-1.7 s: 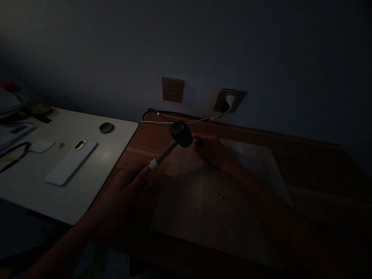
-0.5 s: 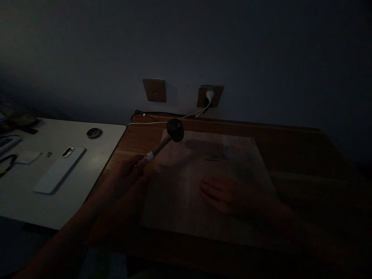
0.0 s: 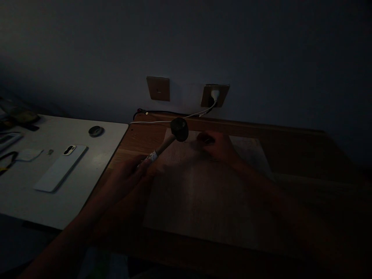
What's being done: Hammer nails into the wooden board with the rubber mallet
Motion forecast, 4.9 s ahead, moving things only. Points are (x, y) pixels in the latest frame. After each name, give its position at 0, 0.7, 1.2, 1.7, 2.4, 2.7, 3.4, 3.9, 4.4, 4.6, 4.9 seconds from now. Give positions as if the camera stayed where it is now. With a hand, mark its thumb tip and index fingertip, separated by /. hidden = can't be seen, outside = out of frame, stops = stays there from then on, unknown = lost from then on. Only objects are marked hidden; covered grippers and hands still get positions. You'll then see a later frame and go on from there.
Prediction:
rubber mallet with wooden handle: (169, 142) (170, 143) (171, 143) (174, 142) (182, 143) (179, 140) (172, 142) (171, 143) (184, 140) (188, 143) (189, 143)
left hand: (152, 162)/(150, 169) (154, 165)/(153, 166) (155, 166)/(154, 167) (158, 165)/(157, 165) (165, 162)/(162, 162) (162, 162)/(160, 163) (155, 164)/(155, 164) (155, 163)/(155, 167) (167, 161)/(166, 160) (171, 162)/(170, 159) (172, 162)/(170, 159)
right hand: (200, 143)/(196, 141) (192, 142)/(190, 142) (192, 144)/(188, 141) (193, 143)/(188, 139) (213, 156)/(206, 153) (210, 160)/(203, 161) (201, 142)/(196, 142) (199, 143)/(194, 140) (199, 142)/(199, 131) (216, 139)/(215, 130) (219, 153)/(213, 149)

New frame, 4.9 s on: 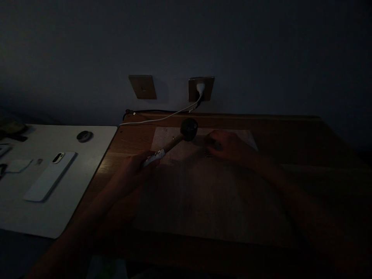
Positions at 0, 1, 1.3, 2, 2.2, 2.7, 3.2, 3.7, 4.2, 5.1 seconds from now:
rubber mallet with wooden handle: (176, 141) (171, 138) (170, 138) (178, 139) (182, 140) (184, 140) (178, 138) (177, 138) (181, 138) (195, 141)
left hand: (158, 162)/(159, 159) (154, 162)/(154, 161) (153, 162)/(154, 161) (160, 161)/(161, 158) (164, 161)/(164, 157) (167, 162)/(166, 157) (161, 160)/(161, 157) (161, 160)/(161, 158) (164, 161)/(164, 156) (177, 159)/(176, 156)
right hand: (208, 148)/(203, 145) (198, 139)/(192, 139) (196, 140)/(190, 140) (193, 141)/(192, 135) (202, 139)/(203, 129) (209, 153)/(201, 153) (209, 141)/(205, 139) (207, 142)/(201, 142) (205, 140)/(199, 136) (222, 147)/(213, 146)

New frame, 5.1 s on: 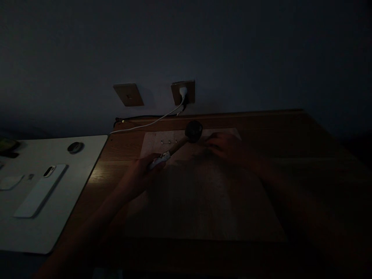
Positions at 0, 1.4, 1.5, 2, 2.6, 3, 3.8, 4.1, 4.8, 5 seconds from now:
rubber mallet with wooden handle: (181, 143) (176, 142) (180, 140) (191, 141) (185, 141) (182, 142) stops
small metal nail: hidden (196, 157) (196, 157) (196, 157) (203, 158) (209, 160) (222, 163) (222, 163) (219, 166) (219, 165)
left hand: (164, 163)/(165, 160) (160, 164)/(162, 162) (164, 162)/(165, 160) (173, 160)/(173, 158) (169, 162)/(169, 161) (167, 163)/(167, 163) stops
right hand: (209, 147)/(201, 147) (201, 142)/(197, 135) (201, 142)/(198, 134) (211, 146)/(209, 144) (206, 159)/(198, 160) (216, 168)/(205, 172) (221, 158)/(212, 153) (224, 158)/(216, 153) (225, 162)/(218, 163) (221, 158)/(217, 158)

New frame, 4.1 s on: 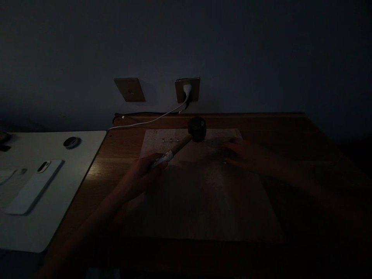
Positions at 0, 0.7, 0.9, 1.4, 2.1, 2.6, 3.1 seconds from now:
rubber mallet with wooden handle: (184, 142) (185, 143) (186, 143) (193, 140) (199, 135) (203, 137) (203, 140)
small metal nail: (224, 163) (221, 166) (221, 165) (217, 153) (212, 139) (214, 141) hidden
left hand: (167, 163)/(167, 163) (167, 164)/(168, 164) (168, 164)/(168, 164) (172, 162)/(173, 162) (181, 155)/(179, 157) (185, 155)/(182, 157) (184, 156)/(181, 160)
right hand: (225, 159)/(217, 153) (227, 162)/(219, 163) (223, 158)/(219, 158) (214, 140)/(211, 141) (212, 141)/(212, 139) (226, 148)/(220, 137) (226, 167)/(215, 173)

